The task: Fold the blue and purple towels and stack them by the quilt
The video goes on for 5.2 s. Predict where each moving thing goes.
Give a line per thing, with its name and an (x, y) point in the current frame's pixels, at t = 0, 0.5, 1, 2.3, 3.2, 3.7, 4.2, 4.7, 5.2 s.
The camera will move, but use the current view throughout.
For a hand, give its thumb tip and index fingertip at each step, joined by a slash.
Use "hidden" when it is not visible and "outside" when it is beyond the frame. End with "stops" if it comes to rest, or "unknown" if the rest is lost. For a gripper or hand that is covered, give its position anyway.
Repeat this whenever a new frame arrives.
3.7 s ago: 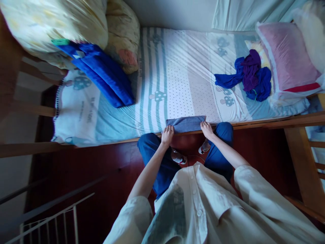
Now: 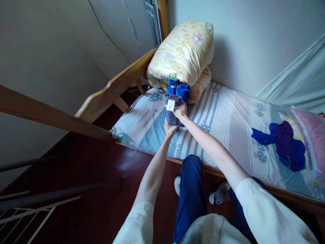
purple towel: (284, 138) (284, 138) (284, 138) (284, 138) (285, 137) (269, 162) (281, 190) (281, 225) (275, 239)
left hand: (179, 123)/(172, 119) (177, 123)/(170, 119) (178, 124)/(166, 117) (215, 163)/(219, 156) (212, 163)/(217, 156) (215, 164)/(219, 155) (259, 195)/(270, 193) (271, 208)/(282, 211) (257, 199)/(258, 199)
right hand: (160, 102)/(169, 101) (159, 105)/(168, 104) (162, 108)/(173, 100) (270, 158)/(272, 157) (286, 152)/(286, 153) (252, 191)/(251, 188) (306, 229)/(303, 231) outside/(317, 229) outside

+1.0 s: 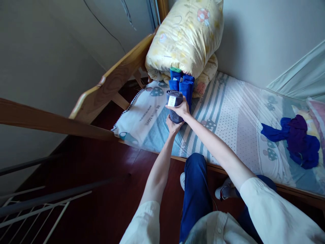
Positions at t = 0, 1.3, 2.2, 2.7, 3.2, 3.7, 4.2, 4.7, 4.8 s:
purple towel: (297, 134) (297, 134) (299, 134) (282, 162) (299, 197) (304, 239) outside outside outside
left hand: (183, 121)/(169, 113) (222, 161)/(226, 154) (219, 161)/(224, 153) (222, 162)/(225, 152) (272, 199)/(284, 197) (292, 221)/(305, 224) (275, 208)/(275, 207) (222, 181)/(227, 174) (219, 177)/(223, 170)
right hand: (165, 105)/(176, 95) (281, 157)/(283, 155) (299, 150)/(298, 151) (263, 192)/(262, 190) outside outside outside unknown

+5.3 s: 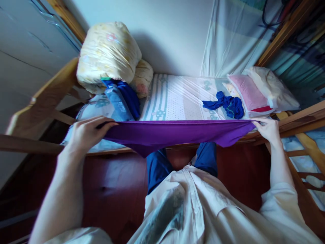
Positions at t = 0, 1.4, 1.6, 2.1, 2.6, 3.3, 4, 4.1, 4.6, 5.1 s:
purple towel: (180, 133) (173, 102) (175, 108) (177, 121) (176, 122) (173, 121) (173, 121) (173, 121) (173, 121) (174, 113)
crumpled bright blue towel: (227, 105) (227, 105) (227, 105) (227, 105) (227, 105) (227, 105) (227, 105) (227, 105) (221, 100) (198, 92)
left hand: (116, 121)/(115, 124) (118, 99)/(121, 98) (133, 118)/(136, 117) (139, 140)/(142, 139) (154, 131)/(154, 128) (164, 131)/(163, 126) stops
right hand: (253, 121)/(250, 120) (221, 105)/(218, 104) (215, 114)/(212, 113) (213, 132)/(209, 130) unknown

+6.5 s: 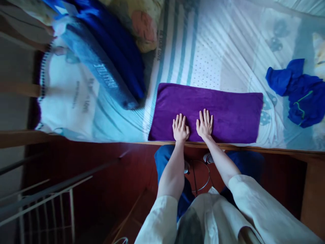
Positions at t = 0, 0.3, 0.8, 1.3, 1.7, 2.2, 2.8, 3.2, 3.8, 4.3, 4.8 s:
left hand: (186, 125)/(185, 115) (186, 125)/(184, 115) (167, 127)/(170, 117) (178, 122)/(180, 112) (187, 106)/(188, 96) (175, 100)/(170, 89) (190, 121)/(189, 111) (191, 121)/(190, 110) unknown

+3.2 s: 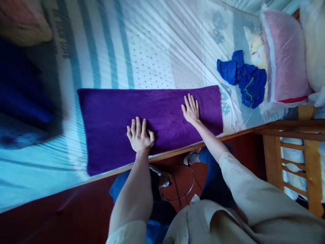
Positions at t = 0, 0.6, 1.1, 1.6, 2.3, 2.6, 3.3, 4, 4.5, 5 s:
purple towel: (155, 125) (155, 125) (155, 125) (155, 125) (155, 125) (155, 125) (181, 126) (175, 125) (179, 133) (198, 166)
right hand: (181, 106)/(183, 95) (209, 89)/(213, 84) (207, 119)/(209, 110) (214, 125)/(212, 121) (174, 148)/(175, 149) (174, 147)/(175, 149) (175, 146)/(178, 149) (173, 146)/(175, 146) (179, 147)/(179, 148) (202, 154)/(200, 149)

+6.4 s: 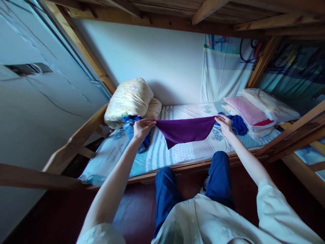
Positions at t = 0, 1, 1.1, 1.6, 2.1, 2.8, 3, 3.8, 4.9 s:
purple towel: (185, 129) (185, 127) (185, 124) (187, 145) (187, 145) (187, 145) (187, 145) (185, 144) (185, 144)
left hand: (156, 121)/(154, 120) (163, 121)/(162, 120) (163, 124)/(162, 123) (172, 161)/(170, 158) (171, 161)/(168, 159) unknown
right hand: (214, 118)/(216, 115) (206, 120)/(208, 118) (206, 123)/(207, 121) (207, 155)/(205, 155) (207, 155)/(206, 155) (206, 156)/(205, 156) (207, 155)/(205, 155) (191, 145)/(192, 140) (192, 137)/(192, 132)

